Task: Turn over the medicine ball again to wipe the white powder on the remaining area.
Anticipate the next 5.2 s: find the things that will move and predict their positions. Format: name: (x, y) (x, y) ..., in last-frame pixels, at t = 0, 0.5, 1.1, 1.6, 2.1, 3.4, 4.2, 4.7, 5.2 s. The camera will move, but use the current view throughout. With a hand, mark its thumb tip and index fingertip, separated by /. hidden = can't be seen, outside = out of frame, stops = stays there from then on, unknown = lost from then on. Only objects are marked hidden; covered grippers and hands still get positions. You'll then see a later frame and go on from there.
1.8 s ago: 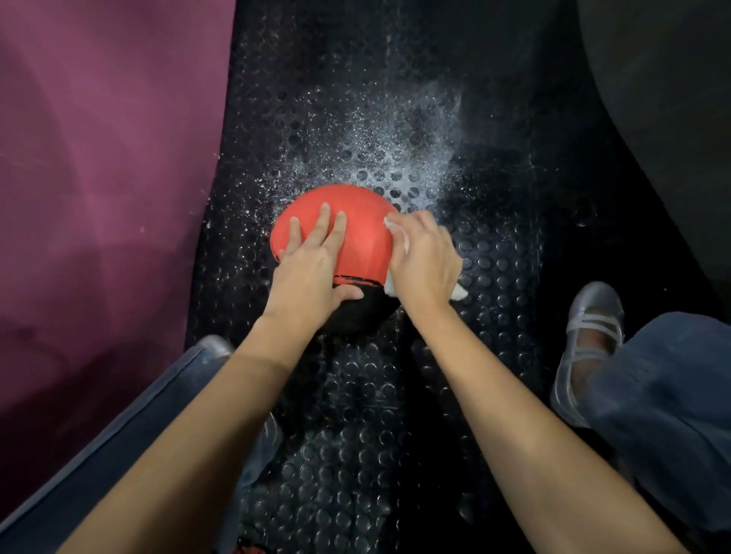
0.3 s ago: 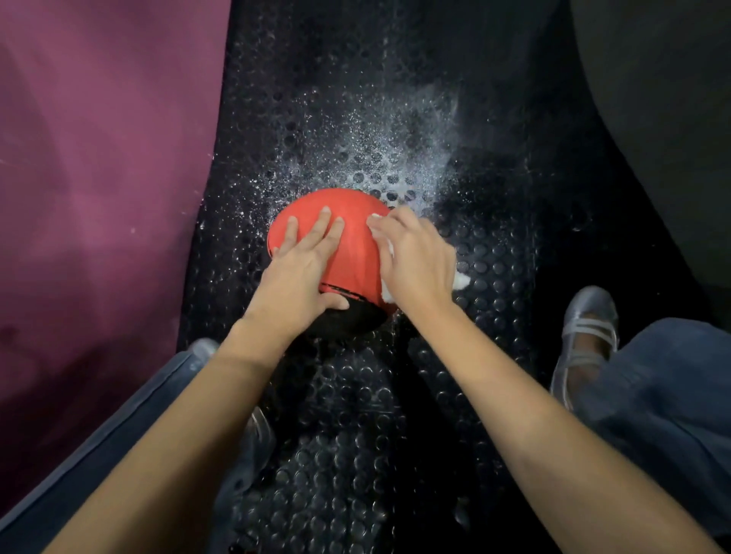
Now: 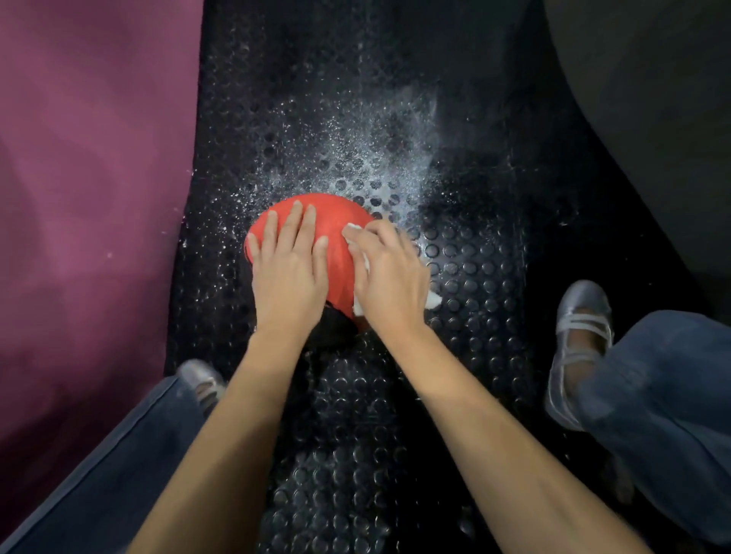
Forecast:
white cloth: (385, 280) (397, 290) (399, 295) (401, 269) (409, 284) (397, 268) (384, 286) (389, 273) (391, 273)
left hand: (319, 235)/(309, 209) (311, 249)/(310, 217) (311, 259)/(309, 226) (326, 260)/(323, 227) (324, 258)/(321, 225) (318, 251)/(310, 218) (324, 231)/(323, 204) (323, 246)/(322, 215) (319, 248)/(319, 216)
right hand: (352, 239)/(346, 230) (371, 248)/(364, 239) (379, 250)/(371, 238) (373, 222)/(365, 220) (344, 259)/(338, 253) (383, 224)/(375, 215) (368, 243)/(364, 231) (379, 228)/(370, 222) (375, 226)/(368, 220)

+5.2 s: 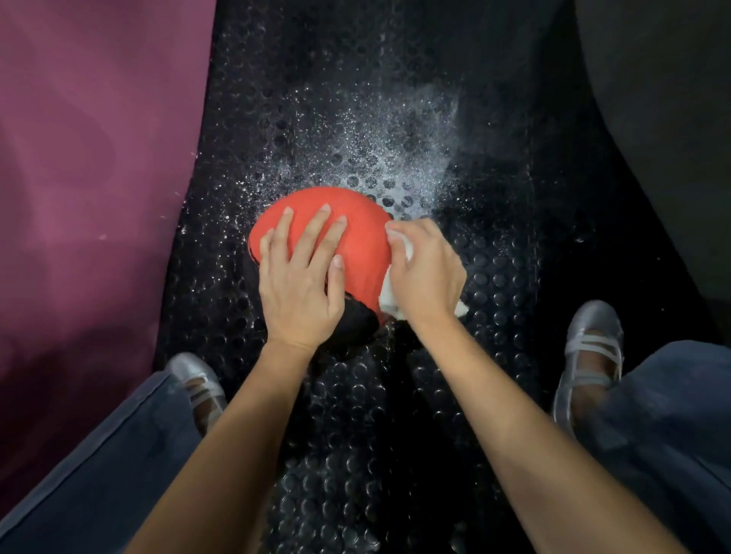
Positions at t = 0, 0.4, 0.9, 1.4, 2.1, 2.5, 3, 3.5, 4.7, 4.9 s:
red and black medicine ball: (323, 264) (320, 265) (322, 265) (330, 264) (331, 265) (324, 269) (324, 274) (379, 261) (362, 280) (362, 280)
white cloth: (405, 281) (399, 287) (406, 275) (413, 259) (439, 265) (430, 269) (424, 266) (456, 287) (442, 254) (430, 264)
left hand: (332, 249)/(334, 215) (325, 253)/(329, 221) (335, 256)/(336, 222) (347, 250)/(350, 218) (326, 237)/(326, 200) (306, 263)/(229, 247) (307, 303)/(244, 273) (321, 197)/(314, 241) (357, 341)/(309, 254) (325, 324)/(310, 230)
right hand: (393, 230)/(385, 223) (381, 240)/(371, 231) (383, 226)/(373, 221) (394, 206)/(384, 204) (445, 221)/(447, 219) (436, 238)/(428, 250) (409, 230)/(405, 246) (466, 236)/(459, 254) (418, 235)/(443, 229) (411, 243)/(422, 236)

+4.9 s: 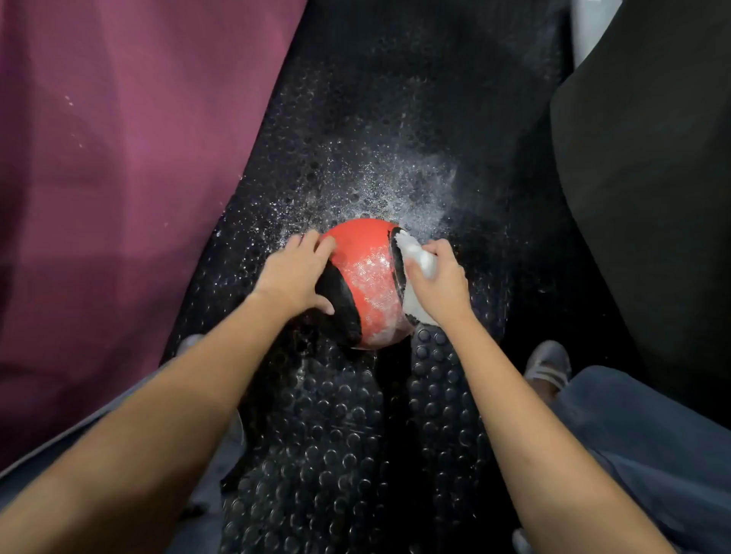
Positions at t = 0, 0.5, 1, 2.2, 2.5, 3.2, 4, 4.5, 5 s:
white cloth: (420, 276) (419, 273) (435, 267) (431, 287) (426, 285) (429, 276) (440, 269) (435, 261) (434, 261)
left hand: (334, 312)/(334, 240) (350, 326)/(357, 227) (369, 325)/(369, 229) (385, 312)/(374, 222) (377, 303)/(378, 224) (386, 321)/(378, 228) (380, 331)/(369, 236) (376, 330)/(366, 233) (375, 330)/(364, 229)
right hand: (408, 259)/(417, 256) (393, 245)/(402, 228) (412, 242)/(410, 231) (392, 289)/(388, 276) (389, 291)/(386, 282) (401, 252)/(406, 245) (422, 235)/(413, 229) (402, 225)/(391, 226) (406, 228)/(400, 225)

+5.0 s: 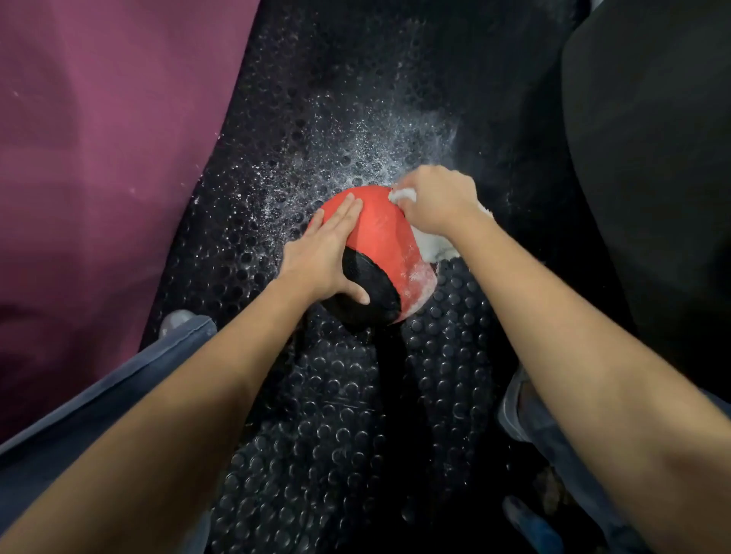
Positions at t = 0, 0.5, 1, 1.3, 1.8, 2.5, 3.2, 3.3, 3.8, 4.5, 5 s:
red and black medicine ball: (372, 255) (371, 256) (373, 254) (370, 253) (371, 257) (367, 262) (367, 264) (365, 264) (361, 264) (349, 271) (347, 271)
white cloth: (433, 232) (428, 246) (417, 282) (406, 266) (429, 273) (421, 273) (420, 284) (419, 275) (413, 282) (393, 301) (390, 281)
left hand: (369, 307)/(357, 196) (371, 306)/(360, 197) (365, 295)/(358, 196) (381, 296)/(341, 197) (379, 280)/(335, 208) (381, 306)/(361, 206) (381, 309)/(364, 213) (379, 306)/(359, 211) (374, 295)/(349, 211) (357, 311)/(327, 217) (360, 306)/(322, 220)
right hand: (403, 194)/(397, 191) (403, 209)/(401, 203) (372, 280)/(371, 263) (378, 226)/(372, 213) (422, 232)/(416, 220) (391, 233)/(386, 226) (388, 259)/(387, 252) (387, 255)/(384, 249) (380, 241)/(381, 234) (361, 264)/(366, 257) (353, 238)/(360, 234)

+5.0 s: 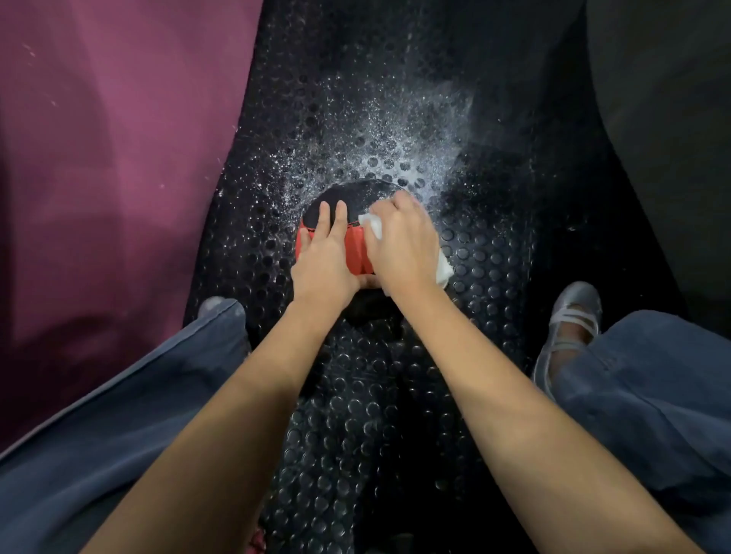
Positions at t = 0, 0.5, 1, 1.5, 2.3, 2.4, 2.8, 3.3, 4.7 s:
white cloth: (407, 254) (409, 274) (409, 248) (416, 285) (424, 287) (418, 260) (413, 249) (418, 248) (424, 254)
left hand: (380, 280)/(337, 198) (375, 277)/(331, 195) (376, 277)/(340, 194) (378, 289)/(353, 208) (377, 288)/(354, 201) (379, 289)/(355, 204) (377, 288)/(344, 203) (378, 292)/(346, 203) (402, 298)/(344, 199)
right hand: (368, 212)/(375, 209) (371, 250)/(377, 244) (383, 203)/(386, 204) (380, 252)/(386, 250) (389, 252)/(396, 251) (383, 223)/(388, 223) (365, 216)/(369, 220) (385, 206)/(388, 209) (392, 214)/(394, 208)

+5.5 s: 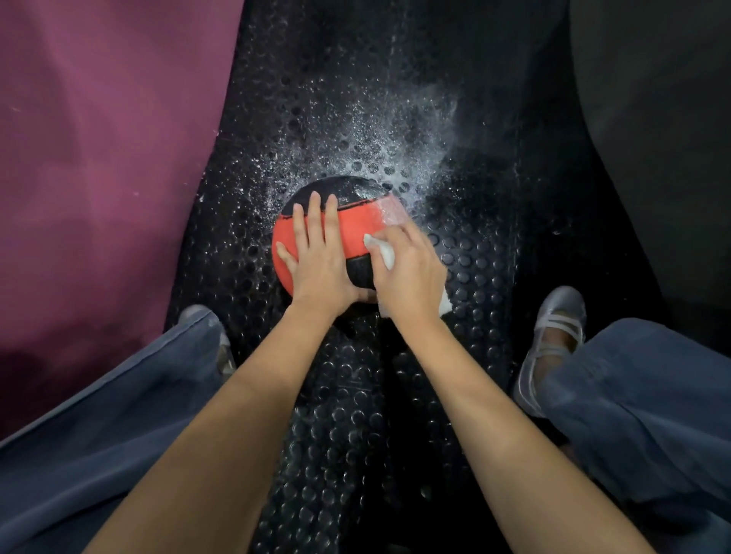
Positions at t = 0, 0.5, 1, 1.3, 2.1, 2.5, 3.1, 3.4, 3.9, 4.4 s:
red and black medicine ball: (344, 244) (343, 241) (345, 243) (341, 245) (344, 239) (333, 241) (322, 243) (323, 245) (321, 252) (323, 251)
white cloth: (404, 279) (407, 281) (411, 283) (399, 248) (404, 279) (410, 284) (385, 281) (380, 278) (380, 284) (375, 259)
left hand: (379, 295)/(326, 196) (379, 291)/(327, 189) (381, 296)/(329, 192) (377, 300)/(324, 195) (372, 284)/(332, 185) (351, 300)/(305, 188) (339, 289)/(302, 187) (343, 294)/(302, 193) (338, 295)/(301, 202) (345, 302)/(304, 202)
right hand: (371, 241)/(376, 242) (377, 239)/(381, 236) (383, 243)/(387, 241) (369, 201)/(372, 200) (367, 243)/(369, 245) (385, 244)/(387, 239) (345, 249)/(351, 249) (342, 245)/(347, 241) (327, 253)/(336, 252) (333, 216)/(340, 213)

